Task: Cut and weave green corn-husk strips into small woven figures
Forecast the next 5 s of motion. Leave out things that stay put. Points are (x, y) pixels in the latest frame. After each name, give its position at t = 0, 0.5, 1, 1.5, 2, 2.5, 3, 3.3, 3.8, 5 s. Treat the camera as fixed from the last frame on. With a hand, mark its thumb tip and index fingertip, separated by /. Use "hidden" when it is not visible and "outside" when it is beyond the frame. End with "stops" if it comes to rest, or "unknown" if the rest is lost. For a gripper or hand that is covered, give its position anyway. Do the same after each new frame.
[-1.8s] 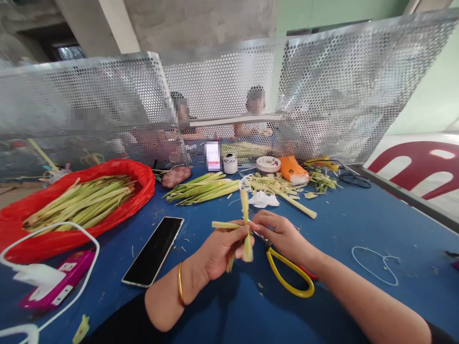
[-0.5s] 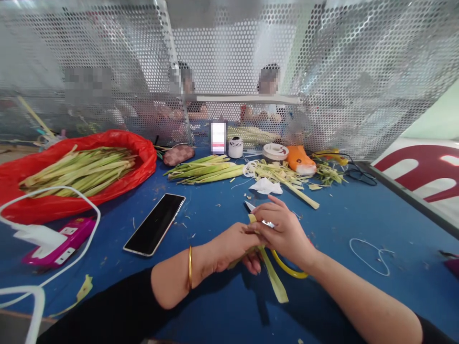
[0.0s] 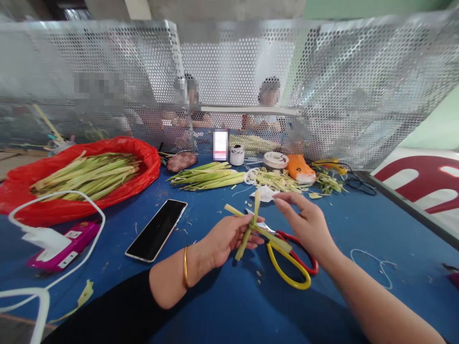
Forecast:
woven green corn-husk cross: (253, 225) (254, 216) (268, 246) (264, 256) (258, 247) (251, 220) (250, 220) (254, 219) (255, 226) (254, 221)
left hand: (256, 217)/(264, 224) (235, 190)/(252, 212) (259, 244)/(265, 250) (266, 257)/(271, 259) (259, 240)/(259, 253) (251, 219)/(258, 224) (257, 214)/(256, 222) (259, 218)/(260, 223) (258, 217)/(259, 234) (259, 222)/(259, 227)
right hand: (272, 203)/(269, 205) (269, 211)/(267, 219) (259, 230)/(257, 231) (251, 230)/(263, 234) (260, 226)/(262, 232) (258, 227)/(252, 228) (259, 228)/(253, 227) (262, 224)/(261, 228) (264, 223)/(262, 227) (251, 245)/(241, 243)

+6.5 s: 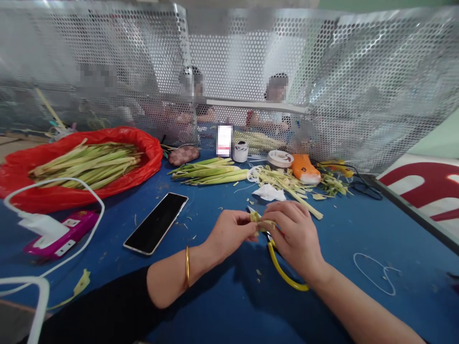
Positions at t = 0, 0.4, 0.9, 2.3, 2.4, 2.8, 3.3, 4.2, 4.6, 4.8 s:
woven green corn-husk cross: (257, 221) (261, 220) (253, 213) (259, 221) (259, 223) (259, 224) (258, 226) (261, 242) (266, 242) (266, 240)
left hand: (260, 227)/(263, 229) (267, 228)/(268, 227) (256, 217)/(256, 211) (264, 229)/(254, 222) (262, 228)/(253, 221) (261, 228)/(251, 221) (259, 230)/(252, 223) (257, 246)/(264, 215) (264, 250)/(263, 240) (263, 247)/(269, 231)
right hand: (267, 219)/(262, 223) (265, 217)/(274, 228) (262, 212)/(265, 224) (264, 215)/(260, 220) (263, 217)/(260, 223) (263, 223)/(263, 231) (263, 227)/(264, 236) (260, 230)/(261, 236) (263, 218)/(264, 225) (265, 215)/(266, 224)

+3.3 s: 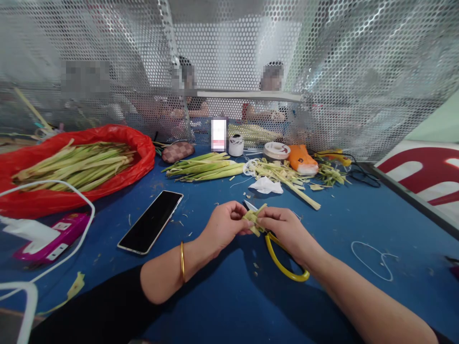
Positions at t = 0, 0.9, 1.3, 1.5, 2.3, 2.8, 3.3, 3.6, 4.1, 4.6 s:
woven green corn-husk cross: (253, 220) (257, 235) (262, 235) (262, 233) (261, 230) (257, 219) (247, 202) (251, 206) stops
left hand: (255, 224)/(247, 217) (253, 240)/(259, 209) (260, 243)/(259, 234) (259, 241)/(264, 224) (263, 242)/(270, 225) (264, 233)/(265, 214) (250, 207)/(257, 196) (251, 210)/(255, 196) stops
right hand: (258, 220)/(260, 230) (256, 224)/(257, 230) (258, 212)/(260, 219) (260, 209)/(262, 218) (263, 200)/(260, 208) (262, 201)/(267, 211) (249, 215)/(249, 221) (247, 217)/(247, 218) (245, 219)/(252, 228) (244, 220)/(245, 225)

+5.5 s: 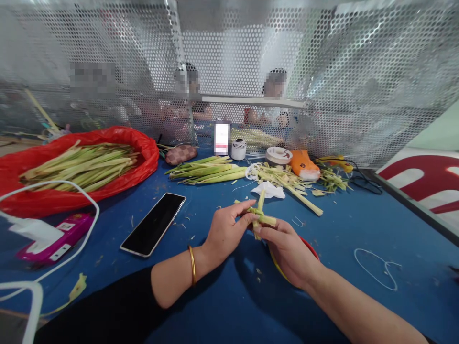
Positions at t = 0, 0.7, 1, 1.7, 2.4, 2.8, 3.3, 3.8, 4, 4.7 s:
left hand: (255, 214)/(256, 202) (247, 205)/(247, 205) (250, 208)/(252, 206) (250, 211)/(254, 210) (256, 216)/(252, 205) (255, 224)/(267, 221) (256, 219)/(261, 219) (248, 213)/(251, 216) (246, 210)/(247, 210) (256, 208)/(255, 214)
right hand: (254, 231)/(258, 232) (256, 220)/(253, 218) (254, 224)/(252, 224) (255, 220)/(260, 226) (260, 225)/(260, 228) (260, 225)/(262, 228) (265, 227)/(266, 230) (262, 224)/(263, 230) (263, 221)/(265, 228) (250, 223)/(253, 232)

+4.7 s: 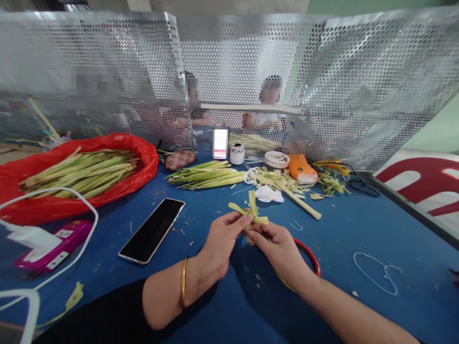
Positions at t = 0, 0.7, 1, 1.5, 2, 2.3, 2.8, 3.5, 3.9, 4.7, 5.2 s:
woven green corn-husk cross: (252, 217) (244, 218) (245, 216) (245, 215) (254, 238) (256, 241) (261, 249) (264, 262) (265, 260) (251, 214) (248, 214)
left hand: (254, 212)/(254, 218) (262, 221)/(256, 227) (258, 217)/(251, 225) (255, 218)/(251, 225) (264, 223)/(263, 245) (267, 236)/(264, 248) (273, 236)/(273, 261) (282, 259)/(278, 281) (286, 262)/(281, 281) (263, 224)/(263, 220) (259, 219)/(256, 220)
right hand: (249, 227)/(252, 237) (256, 227)/(263, 241) (259, 226)/(271, 239) (258, 225)/(267, 237) (257, 220)/(263, 229) (259, 220)/(266, 228) (258, 223)/(259, 231) (258, 227)/(263, 234) (257, 226)/(260, 234) (250, 232)/(252, 241) (248, 239)/(259, 252)

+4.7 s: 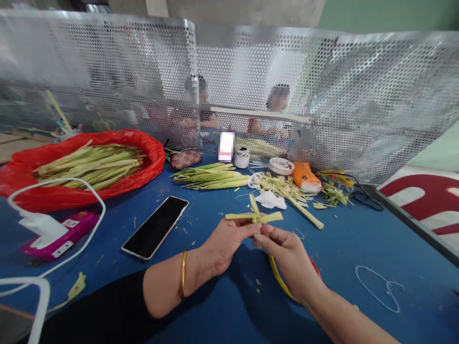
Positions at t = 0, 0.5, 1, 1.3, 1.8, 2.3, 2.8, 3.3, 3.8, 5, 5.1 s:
woven green corn-husk cross: (256, 218) (253, 218) (251, 212) (252, 219) (254, 225) (256, 224) (258, 223) (258, 224) (256, 239) (263, 258) (263, 259)
left hand: (268, 228)/(268, 224) (265, 223)/(261, 223) (258, 215)/(261, 218) (255, 208)/(261, 224) (270, 228)/(261, 235) (265, 227)/(259, 232) (262, 226)/(256, 236) (265, 227)/(264, 229) (271, 245)/(266, 247) (284, 261)/(269, 276) (286, 264)/(270, 278)
right hand: (254, 235)/(255, 245) (252, 242)/(262, 256) (254, 234)/(254, 249) (264, 223)/(267, 236) (260, 235)/(267, 253) (259, 233)/(271, 252) (260, 234)/(265, 252) (272, 214)/(271, 227) (264, 228)/(265, 237) (264, 235)/(268, 246) (264, 237)/(268, 247)

